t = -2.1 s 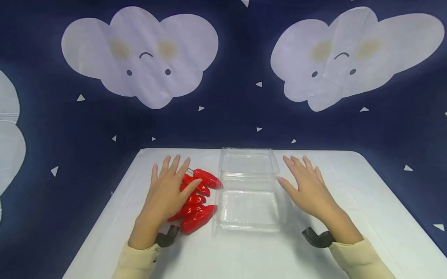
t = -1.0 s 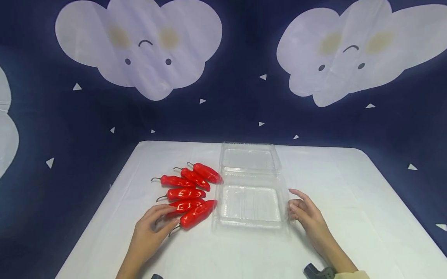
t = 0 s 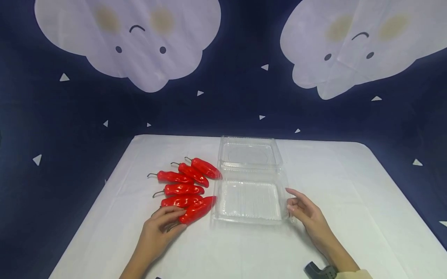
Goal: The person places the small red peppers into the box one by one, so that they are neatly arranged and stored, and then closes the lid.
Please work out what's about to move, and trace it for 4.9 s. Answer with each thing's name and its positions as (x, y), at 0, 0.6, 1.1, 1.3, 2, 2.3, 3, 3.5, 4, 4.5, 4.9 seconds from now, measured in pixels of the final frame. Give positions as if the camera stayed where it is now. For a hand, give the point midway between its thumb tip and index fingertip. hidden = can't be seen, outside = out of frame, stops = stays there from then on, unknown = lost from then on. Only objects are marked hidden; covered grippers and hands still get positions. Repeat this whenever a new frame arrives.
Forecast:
small red pepper: (197, 210) (196, 210) (183, 201) (182, 190) (252, 182) (258, 185) (253, 185) stops
left hand: (186, 219) (184, 217) (171, 212) (171, 198) (241, 183) (250, 186) (245, 187) (244, 185) (196, 178) (162, 197) (168, 204)

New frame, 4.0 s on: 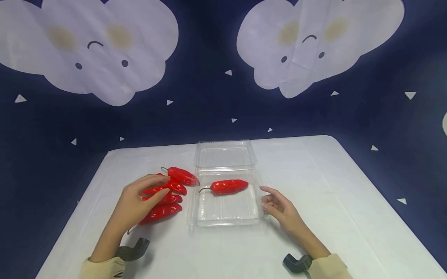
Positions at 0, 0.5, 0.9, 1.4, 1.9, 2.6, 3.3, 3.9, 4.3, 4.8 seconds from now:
small red pepper: (161, 213) (161, 213) (161, 213) (160, 211) (159, 212) (149, 203) (208, 183) (236, 190) (235, 194) (235, 196)
left hand: (169, 186) (136, 209) (144, 216) (150, 218) (148, 216) (139, 207) (195, 185) (226, 192) (227, 197) (227, 201)

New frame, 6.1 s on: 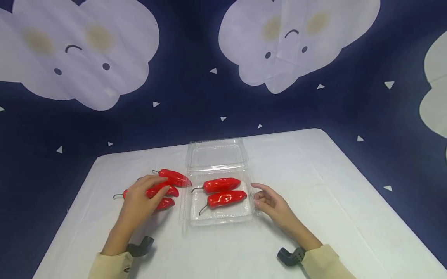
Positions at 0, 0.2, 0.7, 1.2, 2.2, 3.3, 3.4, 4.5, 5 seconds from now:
small red pepper: (160, 205) (160, 205) (160, 205) (151, 202) (151, 201) (221, 191) (225, 194) (229, 209) (229, 210)
left hand: (168, 185) (143, 189) (130, 201) (136, 203) (138, 205) (206, 191) (211, 194) (219, 214) (219, 210)

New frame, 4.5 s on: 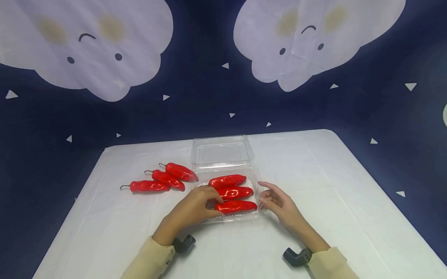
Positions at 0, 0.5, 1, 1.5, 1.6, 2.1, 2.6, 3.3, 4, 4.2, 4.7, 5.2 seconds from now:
small red pepper: (149, 187) (149, 187) (149, 187) (149, 187) (149, 187) (149, 187) (149, 187) (144, 186) (142, 154) (160, 153) (221, 174) (229, 180)
left hand: (225, 211) (225, 207) (177, 173) (123, 170) (123, 174) (136, 182) (139, 187) (132, 186) (127, 161) (148, 159) (210, 176) (221, 181)

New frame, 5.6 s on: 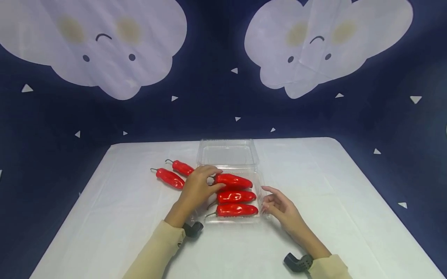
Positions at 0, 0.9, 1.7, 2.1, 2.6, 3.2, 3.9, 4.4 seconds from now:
left hand: (224, 179) (215, 178) (162, 159) (159, 166) (165, 176) (166, 179) (162, 177) (156, 176)

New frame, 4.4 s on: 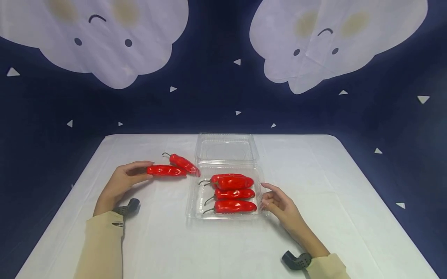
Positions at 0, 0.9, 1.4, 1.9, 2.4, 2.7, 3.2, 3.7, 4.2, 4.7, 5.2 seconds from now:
small red pepper: (166, 170) (200, 148) (240, 178) (238, 194) stops
left hand: (152, 170) (183, 151) (226, 179) (230, 196) (220, 186) (200, 169) (173, 159) (170, 160) (175, 160) (172, 162) (170, 161)

